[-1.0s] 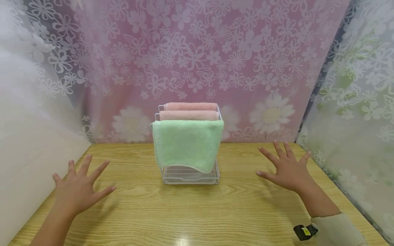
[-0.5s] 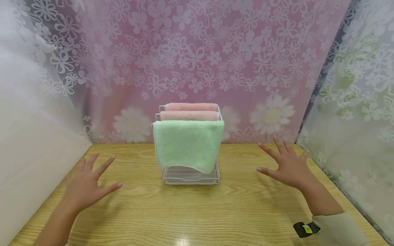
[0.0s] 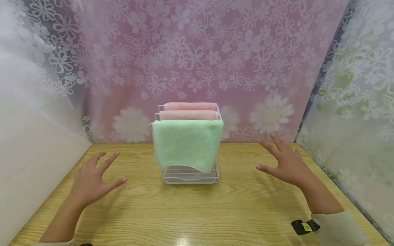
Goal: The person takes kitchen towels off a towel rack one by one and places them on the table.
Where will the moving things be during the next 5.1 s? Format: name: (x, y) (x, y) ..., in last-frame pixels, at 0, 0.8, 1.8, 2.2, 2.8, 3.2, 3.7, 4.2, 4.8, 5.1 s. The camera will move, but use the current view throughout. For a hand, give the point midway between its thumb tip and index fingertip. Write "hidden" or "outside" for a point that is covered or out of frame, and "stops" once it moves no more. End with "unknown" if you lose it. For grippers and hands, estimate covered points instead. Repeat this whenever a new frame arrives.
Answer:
left hand: (128, 165) (132, 159) (138, 156) (140, 155) (148, 150) (152, 146) (155, 140) (158, 133) (160, 132) (160, 131)

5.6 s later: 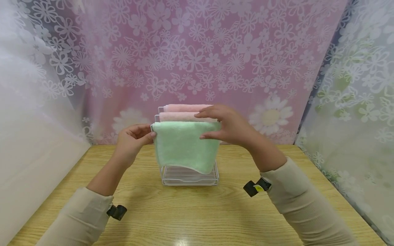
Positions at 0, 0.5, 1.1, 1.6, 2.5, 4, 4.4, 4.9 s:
light green towel: (187, 146) (187, 146) (187, 146) (187, 146) (189, 140) (195, 136) (199, 137) (204, 142)
right hand: (203, 128) (199, 127) (197, 128) (197, 126) (199, 117) (209, 114) (214, 116) (222, 121)

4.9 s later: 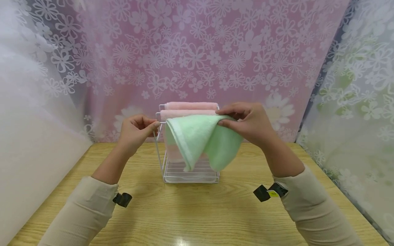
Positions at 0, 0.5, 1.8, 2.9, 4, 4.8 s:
light green towel: (205, 139) (211, 141) (217, 139) (219, 138) (229, 140) (246, 145)
right hand: (223, 119) (231, 125) (241, 125) (244, 130) (257, 129) (272, 130)

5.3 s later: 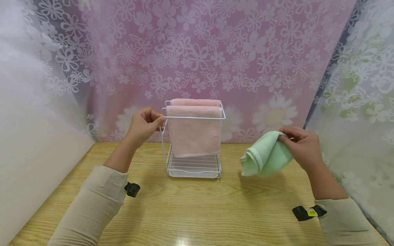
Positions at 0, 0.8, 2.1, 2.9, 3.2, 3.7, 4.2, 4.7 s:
light green towel: (267, 155) (270, 165) (262, 172) (259, 164) (258, 160) (257, 159) (257, 162) (256, 163)
right hand: (281, 134) (283, 143) (269, 149) (266, 141) (265, 137) (265, 139) (265, 145) (267, 144)

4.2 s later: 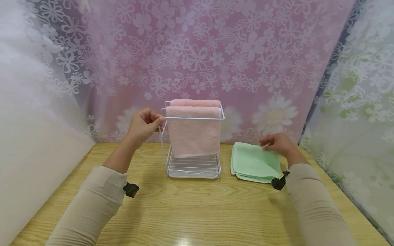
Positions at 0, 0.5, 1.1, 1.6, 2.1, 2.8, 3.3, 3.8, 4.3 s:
right hand: (265, 145) (267, 144) (261, 138) (256, 136) (253, 135) (247, 133) (244, 126) (241, 119) (235, 114)

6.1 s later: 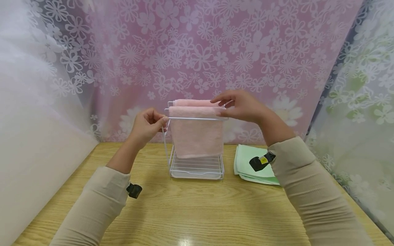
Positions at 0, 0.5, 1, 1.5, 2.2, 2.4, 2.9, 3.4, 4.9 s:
right hand: (218, 109) (213, 108) (205, 110) (200, 110) (202, 110) (202, 108) (202, 104) (203, 103) (206, 106)

